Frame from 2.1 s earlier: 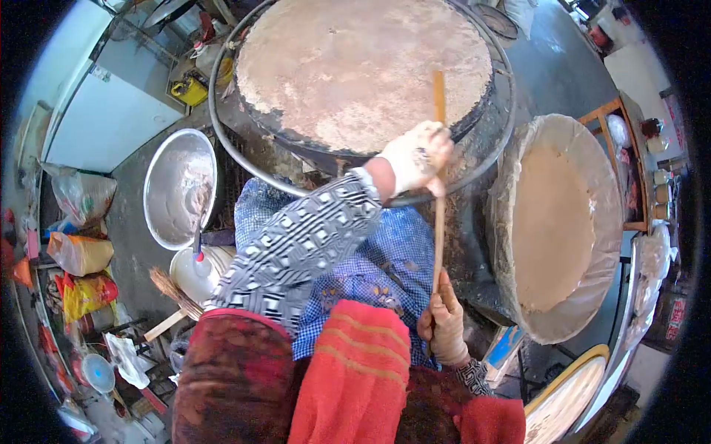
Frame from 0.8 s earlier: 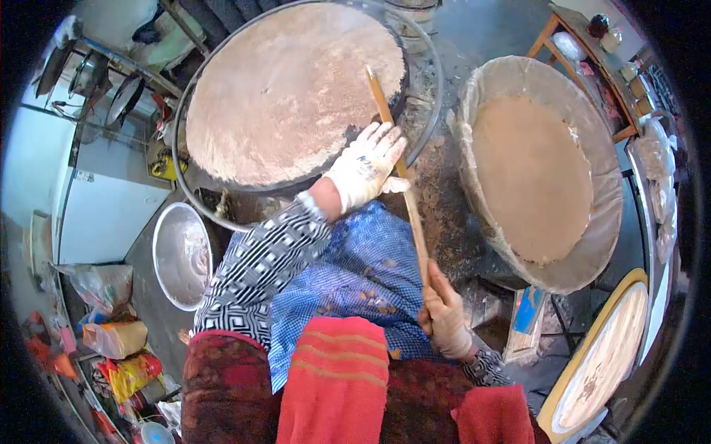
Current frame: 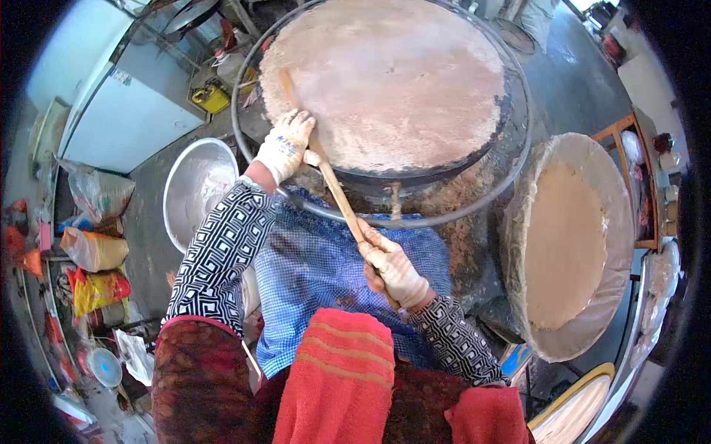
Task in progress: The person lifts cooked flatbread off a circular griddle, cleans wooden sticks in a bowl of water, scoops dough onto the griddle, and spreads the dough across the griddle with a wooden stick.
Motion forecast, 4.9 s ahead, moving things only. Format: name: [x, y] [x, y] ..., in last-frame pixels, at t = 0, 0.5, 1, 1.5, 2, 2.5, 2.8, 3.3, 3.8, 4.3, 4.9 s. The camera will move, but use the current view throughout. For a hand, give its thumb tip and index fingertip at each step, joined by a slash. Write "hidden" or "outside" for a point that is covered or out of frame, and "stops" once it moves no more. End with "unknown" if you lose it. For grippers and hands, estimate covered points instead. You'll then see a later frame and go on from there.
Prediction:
long flat wooden stick: [338, 193] [310, 164] [399, 215] [413, 210] [394, 160] [393, 192] [473, 205] [372, 180] [329, 203] [330, 237] [436, 192]
large round griddle with metal ring rail: [381, 87] [379, 86] [386, 89] [386, 89] [389, 85] [389, 87] [389, 87] [389, 87] [389, 87] [397, 91] [397, 101]
left hand: [319, 156]/[313, 119] [305, 200]/[294, 193] [402, 249]/[397, 196] [400, 164]/[416, 129] [309, 205]/[304, 193] [394, 228]/[389, 193] [467, 180]/[479, 141] [352, 149]/[353, 115] [283, 191]/[281, 181] [364, 217]/[354, 214] [438, 165]/[450, 131]
right hand: [364, 250]/[358, 225] [338, 213]/[341, 190] [427, 319]/[433, 291] [418, 269]/[416, 242] [397, 207]/[398, 185] [422, 287]/[427, 257] [473, 271]/[472, 249] [398, 239]/[390, 217] [347, 240]/[340, 217] [355, 255]/[355, 235] [454, 262]/[449, 239]

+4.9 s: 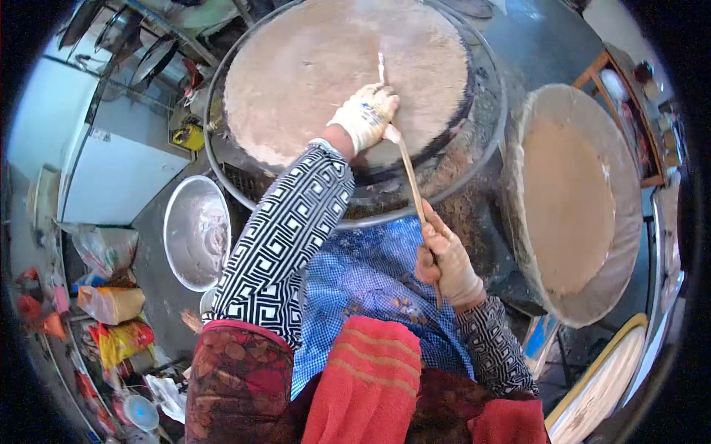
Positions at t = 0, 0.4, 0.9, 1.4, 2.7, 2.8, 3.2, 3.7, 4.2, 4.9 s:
long flat wooden stick: [411, 178] [312, 197] [445, 242] [343, 197] [404, 193] [375, 194] [451, 220] [347, 219] [331, 213] [441, 215]
left hand: [410, 149]/[414, 112] [286, 172]/[274, 140] [429, 219]/[435, 178] [279, 222]/[263, 194] [380, 145]/[382, 113] [347, 147]/[346, 114] [441, 212]/[440, 153] [321, 189]/[305, 160] [327, 242]/[317, 229] [426, 178]/[427, 132]
right hand: [444, 246]/[435, 223] [342, 239]/[337, 216] [463, 318]/[456, 294] [373, 270]/[370, 243] [434, 256]/[417, 233] [405, 252]/[391, 229] [447, 317]/[452, 289] [399, 282]/[389, 256] [370, 276]/[366, 249] [459, 288]/[450, 264]

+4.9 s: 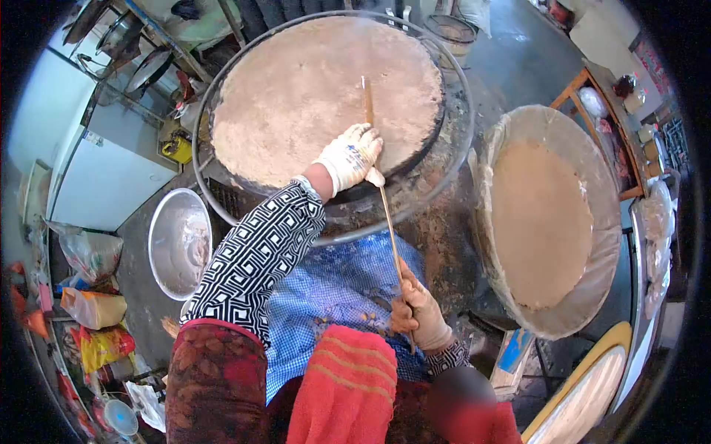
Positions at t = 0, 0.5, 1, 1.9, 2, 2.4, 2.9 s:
long flat wooden stick: [389, 216] [285, 206] [281, 215] [399, 234] [395, 215] [346, 192] [300, 225]
left hand: [377, 184]/[379, 141] [268, 179]/[257, 150] [261, 238]/[253, 225] [388, 190]/[390, 150] [384, 173]/[384, 139] [322, 142]/[320, 118] [285, 210]/[268, 159]
right hand: [405, 284]/[398, 262] [313, 257]/[310, 236] [335, 276]/[333, 252] [416, 303]/[405, 282] [417, 285]/[402, 264] [371, 243]/[360, 225] [348, 291]/[346, 263]

